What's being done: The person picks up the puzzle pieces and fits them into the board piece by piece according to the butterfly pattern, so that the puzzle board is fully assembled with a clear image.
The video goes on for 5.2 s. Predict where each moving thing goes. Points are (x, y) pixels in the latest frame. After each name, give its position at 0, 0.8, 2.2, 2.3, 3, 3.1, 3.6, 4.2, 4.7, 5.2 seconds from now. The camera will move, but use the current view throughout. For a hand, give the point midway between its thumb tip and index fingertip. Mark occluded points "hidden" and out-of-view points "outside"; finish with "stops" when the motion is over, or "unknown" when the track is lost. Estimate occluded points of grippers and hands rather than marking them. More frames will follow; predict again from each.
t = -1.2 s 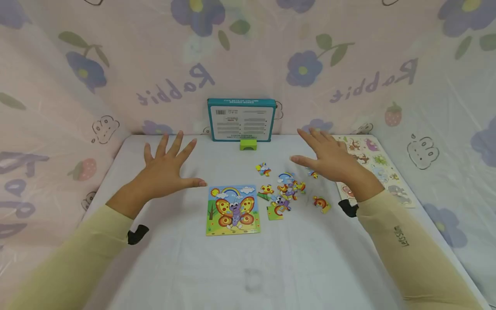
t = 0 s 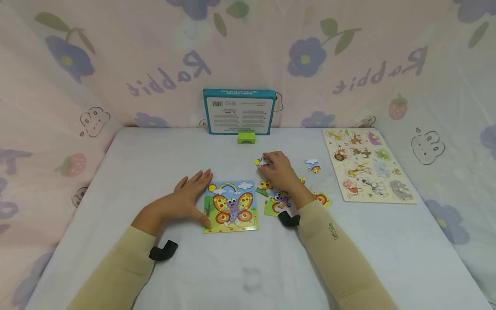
sun puzzle piece: (262, 163) (259, 163) (217, 187) stops
right hand: (263, 161) (261, 158) (220, 202) (219, 202) (217, 197) (218, 194) (246, 172) (306, 145) (329, 141) (325, 145)

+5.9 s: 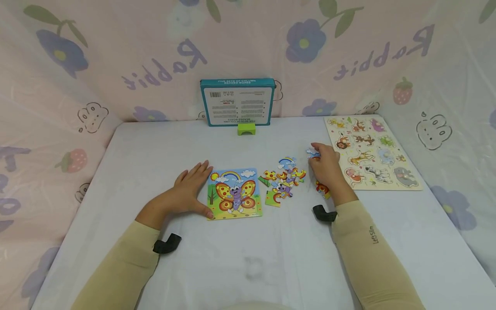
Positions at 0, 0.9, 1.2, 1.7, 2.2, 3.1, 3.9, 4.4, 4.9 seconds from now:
cloud puzzle piece: (313, 153) (317, 156) (314, 153) (295, 157) (263, 166) (248, 174) stops
right hand: (314, 151) (315, 155) (313, 149) (293, 154) (266, 165) (246, 186) (241, 192) (246, 174) (274, 149)

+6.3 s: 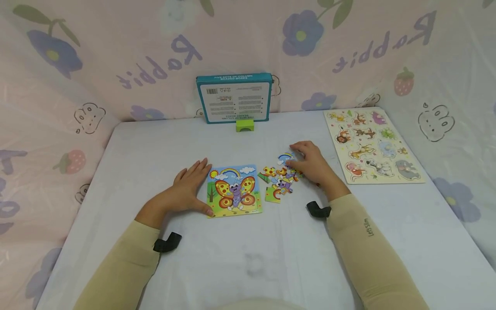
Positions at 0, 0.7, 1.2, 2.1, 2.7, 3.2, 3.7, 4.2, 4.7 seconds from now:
rainbow puzzle piece: (286, 159) (286, 158) (279, 153) (239, 172) (231, 175) stops
right hand: (291, 153) (294, 152) (288, 149) (250, 169) (242, 172) (234, 182) (230, 191) stops

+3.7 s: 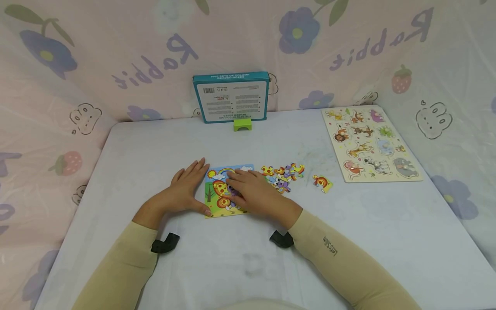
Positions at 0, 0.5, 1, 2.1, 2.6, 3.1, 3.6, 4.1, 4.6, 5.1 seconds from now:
tree and wing puzzle piece: (267, 171) (267, 171) (267, 171) (267, 171) (265, 172) (265, 169) (264, 163) (260, 162) (247, 173) (219, 190)
right hand: (228, 191) (229, 191) (228, 188) (279, 141) (265, 170) (266, 170) (268, 159) (264, 157) (249, 172) (230, 189)

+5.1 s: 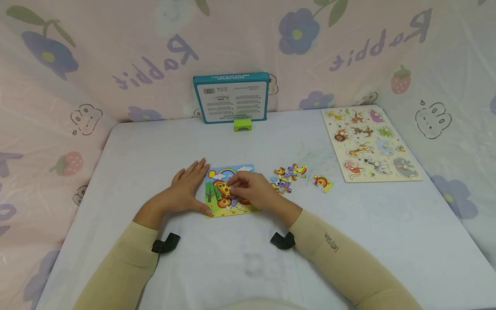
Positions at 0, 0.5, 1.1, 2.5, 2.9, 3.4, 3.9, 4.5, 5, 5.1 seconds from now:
yellow spotted wing puzzle piece: (300, 170) (300, 170) (300, 170) (300, 170) (300, 170) (300, 170) (300, 169) (300, 170) (285, 173) (280, 175)
right hand: (231, 189) (225, 191) (218, 203) (258, 177) (295, 158) (318, 148) (304, 164) (302, 169) (291, 175) (287, 176)

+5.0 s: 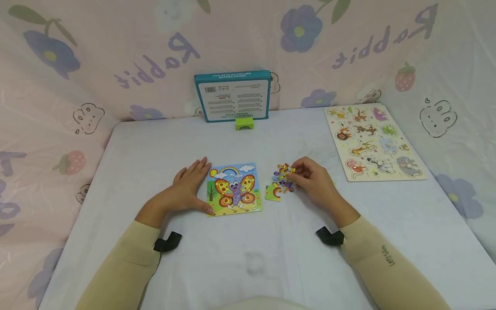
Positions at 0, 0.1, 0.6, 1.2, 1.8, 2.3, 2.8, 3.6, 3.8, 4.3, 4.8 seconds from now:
yellow spotted wing puzzle piece: (287, 172) (282, 174) (269, 179) (250, 184) stops
right hand: (292, 174) (289, 174) (278, 177) (256, 182) (252, 185) (245, 197) (245, 198) (245, 196) (246, 193) (266, 165) (296, 143)

